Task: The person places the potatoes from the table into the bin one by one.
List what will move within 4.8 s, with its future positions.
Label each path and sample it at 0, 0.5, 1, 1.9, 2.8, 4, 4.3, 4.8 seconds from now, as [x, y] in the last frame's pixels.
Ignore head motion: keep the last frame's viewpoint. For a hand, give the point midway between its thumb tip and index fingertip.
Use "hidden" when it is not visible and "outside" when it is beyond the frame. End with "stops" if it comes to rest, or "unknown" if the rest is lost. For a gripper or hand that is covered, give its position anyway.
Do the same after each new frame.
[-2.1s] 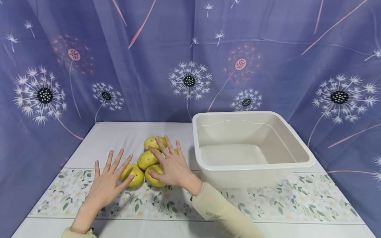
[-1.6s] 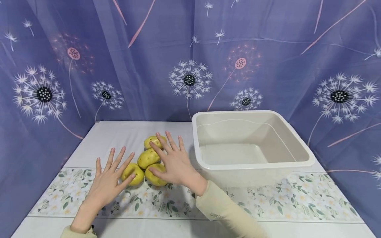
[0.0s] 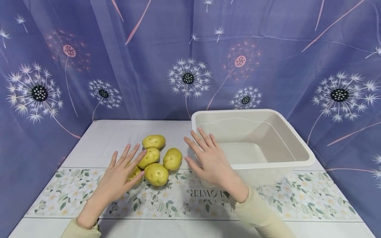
left hand: [147, 162] [152, 163] [155, 163] [163, 165] [168, 160] [180, 159] [181, 160] [182, 162]
right hand: [188, 148] [204, 148] [223, 147] [265, 144] [279, 136] [275, 136] unknown

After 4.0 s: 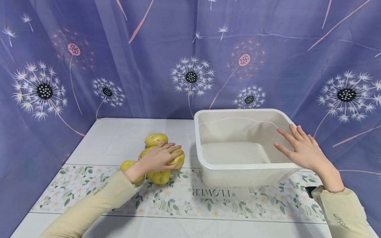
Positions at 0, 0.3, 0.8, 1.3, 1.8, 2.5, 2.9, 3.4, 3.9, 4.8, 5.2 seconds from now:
yellow potato: [176, 158] [176, 158] [177, 158] [177, 159] [177, 158] [177, 159] [177, 158] [176, 152] [177, 148] [178, 136] [179, 129]
left hand: [182, 158] [183, 159] [184, 161] [184, 162] [184, 165] [183, 165] [184, 164] [183, 157] [184, 152] [184, 142] [187, 133]

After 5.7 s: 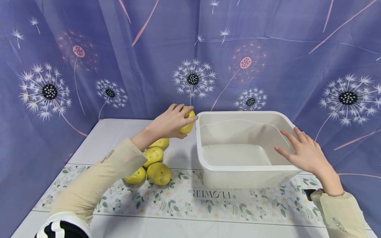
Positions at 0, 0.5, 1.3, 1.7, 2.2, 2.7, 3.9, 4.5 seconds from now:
yellow potato: [187, 122] [196, 119] [211, 123] [214, 123] [214, 123] [214, 125] [209, 142] [211, 153]
left hand: [195, 127] [203, 125] [218, 127] [220, 128] [220, 128] [220, 130] [215, 130] [217, 128]

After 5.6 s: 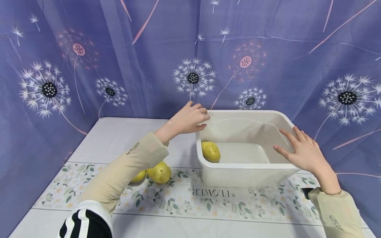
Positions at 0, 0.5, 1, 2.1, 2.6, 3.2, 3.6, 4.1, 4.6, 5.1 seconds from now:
left hand: [208, 123] [196, 123] [188, 125] [175, 140] [171, 150] [171, 157] [172, 163] [171, 170] [170, 173] [168, 176]

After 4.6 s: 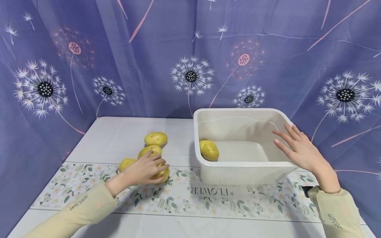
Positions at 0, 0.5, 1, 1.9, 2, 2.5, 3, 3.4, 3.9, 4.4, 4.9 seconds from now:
yellow potato: [159, 173] [159, 173] [159, 172] [159, 173] [160, 173] [161, 171] [162, 169] [164, 166] [165, 162] [167, 154] [167, 140]
left hand: [168, 172] [167, 175] [166, 177] [166, 177] [166, 178] [167, 176] [169, 174] [169, 171] [170, 167] [172, 160] [171, 146]

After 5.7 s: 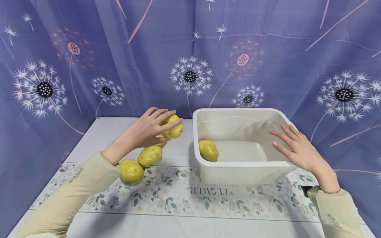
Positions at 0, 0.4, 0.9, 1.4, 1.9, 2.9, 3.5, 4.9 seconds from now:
yellow potato: [172, 126] [179, 122] [185, 119] [190, 116] [199, 114] [213, 117] stops
left hand: [177, 131] [184, 128] [190, 123] [195, 121] [203, 119] [219, 121] stops

